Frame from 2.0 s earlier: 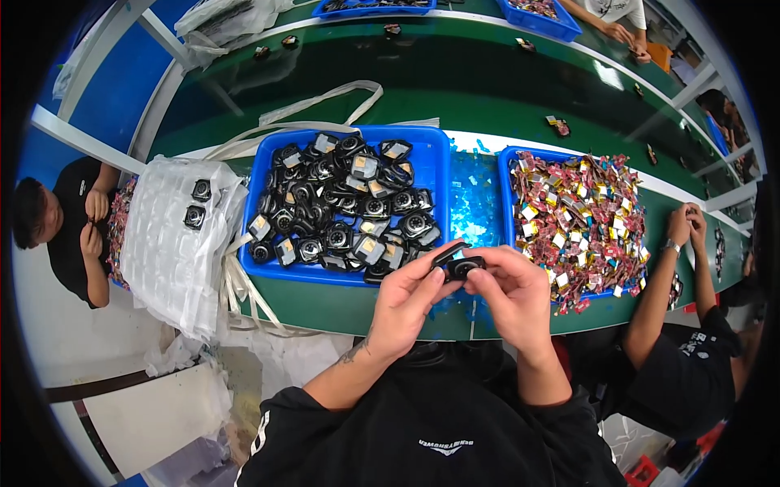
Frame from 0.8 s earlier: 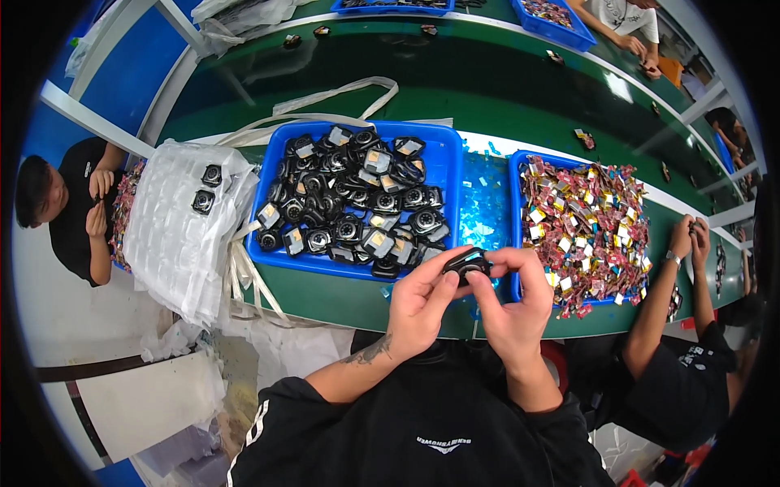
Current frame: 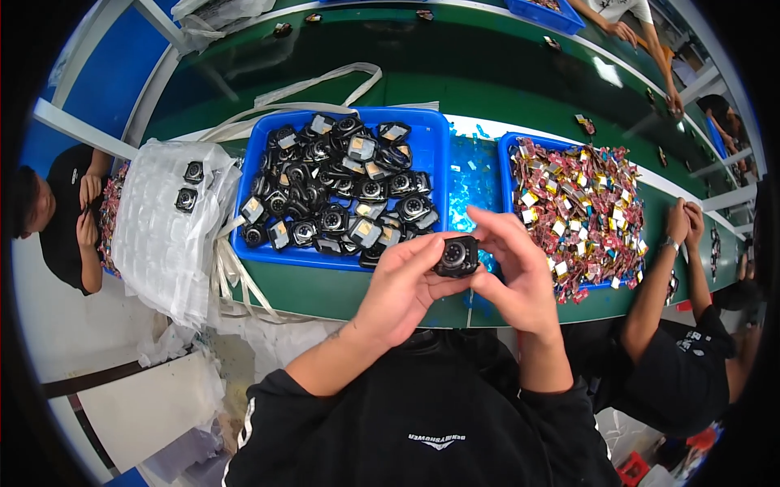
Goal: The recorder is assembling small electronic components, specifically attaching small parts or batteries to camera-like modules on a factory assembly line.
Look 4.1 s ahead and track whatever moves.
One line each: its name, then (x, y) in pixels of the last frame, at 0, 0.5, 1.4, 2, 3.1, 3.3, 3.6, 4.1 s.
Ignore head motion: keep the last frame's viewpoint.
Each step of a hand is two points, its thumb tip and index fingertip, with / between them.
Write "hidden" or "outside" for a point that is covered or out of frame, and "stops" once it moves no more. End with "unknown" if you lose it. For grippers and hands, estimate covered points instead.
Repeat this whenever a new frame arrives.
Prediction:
black smartwatch case: (456, 256) (487, 287) (490, 310) (466, 302) (467, 249) (457, 236) (469, 224) (467, 251)
small black wired component: hidden hidden hidden hidden (602, 234) (629, 221) (568, 241) (504, 279)
left hand: (436, 238)/(463, 234) (488, 300)/(484, 259) (465, 317)/(484, 283) (452, 311)/(450, 297) (466, 255)/(474, 236) (468, 262)/(479, 253) (500, 271)/(509, 234) (495, 294)/(496, 281)
right hand: (467, 274)/(470, 232) (485, 288)/(496, 269) (506, 308)/(501, 291) (479, 312)/(488, 294) (609, 239)/(614, 235) (629, 228)/(634, 225) (568, 245)/(575, 239) (510, 277)/(509, 271)

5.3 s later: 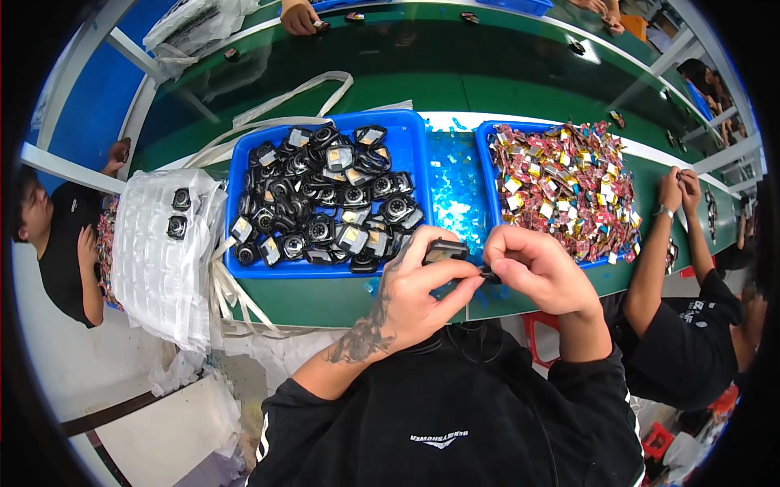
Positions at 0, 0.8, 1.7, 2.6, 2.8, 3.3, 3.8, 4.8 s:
black smartwatch case: (446, 251) (394, 252) (404, 243) (443, 234) (428, 219) (449, 225) (447, 231) (427, 224)
small black wired component: (489, 276) (437, 265) (477, 272) hidden hidden hidden hidden hidden
left hand: (472, 284)/(471, 272) (428, 275)/(427, 265) (406, 247)/(406, 224) (434, 258)/(430, 215) (415, 231)/(428, 205) (435, 248)/(443, 214) (440, 255)/(441, 218) (411, 234)/(427, 214)
right hand: (492, 267)/(496, 269) (490, 205)/(496, 203) (480, 270)/(476, 258) (459, 265)/(452, 250) (472, 261)/(468, 244) (454, 243)/(456, 233) (453, 247)/(460, 238) (451, 266)/(470, 231)

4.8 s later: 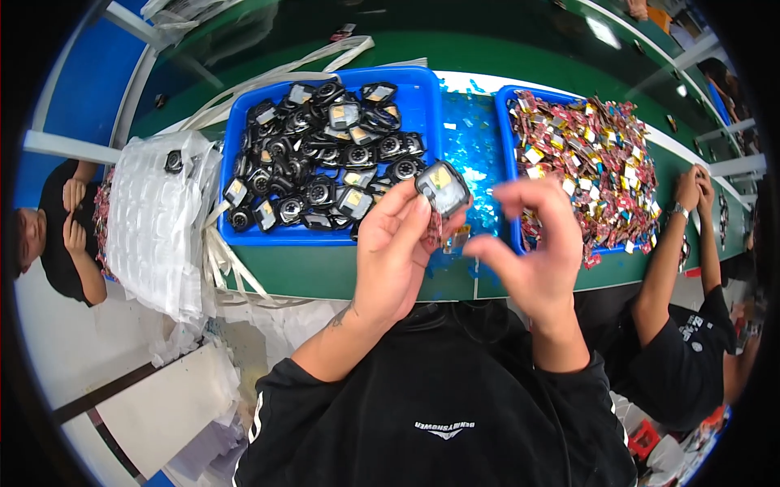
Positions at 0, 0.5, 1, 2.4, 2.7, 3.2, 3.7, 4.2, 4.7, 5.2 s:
black smartwatch case: (442, 189) (443, 200) (436, 219) (452, 229) (452, 229) (444, 227) (437, 224) (480, 60) (500, 59) (500, 59)
red circuit board with battery: (448, 237) (461, 225) (460, 237) (458, 254) (450, 254) (433, 247) (428, 239) (474, 59) (496, 57) (496, 57)
black smartwatch case: hidden hidden hidden hidden hidden hidden hidden hidden (329, 199) (415, 214)
left hand: (424, 198)/(442, 178) (433, 226)/(452, 195) (441, 242)/(449, 217) (457, 259)/(467, 219) (456, 255)/(462, 212) (450, 249)/(445, 197) (447, 243)/(424, 189) (323, 217)/(315, 204) (320, 197)/(317, 176) (417, 217)/(417, 189)
right hand: (467, 238)/(491, 200) (466, 227)/(469, 217) (479, 234)/(470, 215) (474, 248)/(488, 225) (470, 243)/(493, 223) (462, 239)/(486, 217) (460, 236)/(470, 197) (479, 65)/(492, 51) (608, 105)/(606, 103) (608, 177)/(612, 167)

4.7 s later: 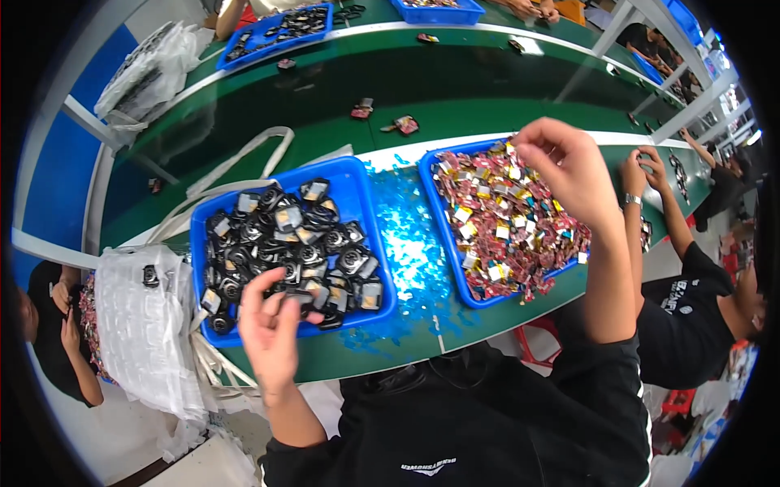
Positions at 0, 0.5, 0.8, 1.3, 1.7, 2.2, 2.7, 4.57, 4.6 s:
black smartwatch case: (292, 301) (369, 300) (381, 301) (365, 270) (444, 269) (423, 301) (394, 298) (411, 262) (416, 265)
small black wired component: hidden hidden hidden (545, 211) (486, 292) (462, 322) (437, 314) hidden hidden
left hand: (285, 300)/(278, 282) (370, 302)/(366, 277) (381, 308)/(374, 262) (389, 297)/(395, 276) (472, 306)/(474, 290) (453, 336)/(449, 323) (430, 327)/(426, 316) (419, 279)/(432, 260) (418, 281)/(433, 258)
right hand: (524, 148)/(522, 146) (543, 209)/(545, 199) (538, 216)/(542, 210) (559, 213)/(561, 209) (494, 288)/(493, 281) (470, 307)/(466, 310) (450, 279)/(460, 275) (471, 322)/(464, 314) (468, 320)/(461, 312)

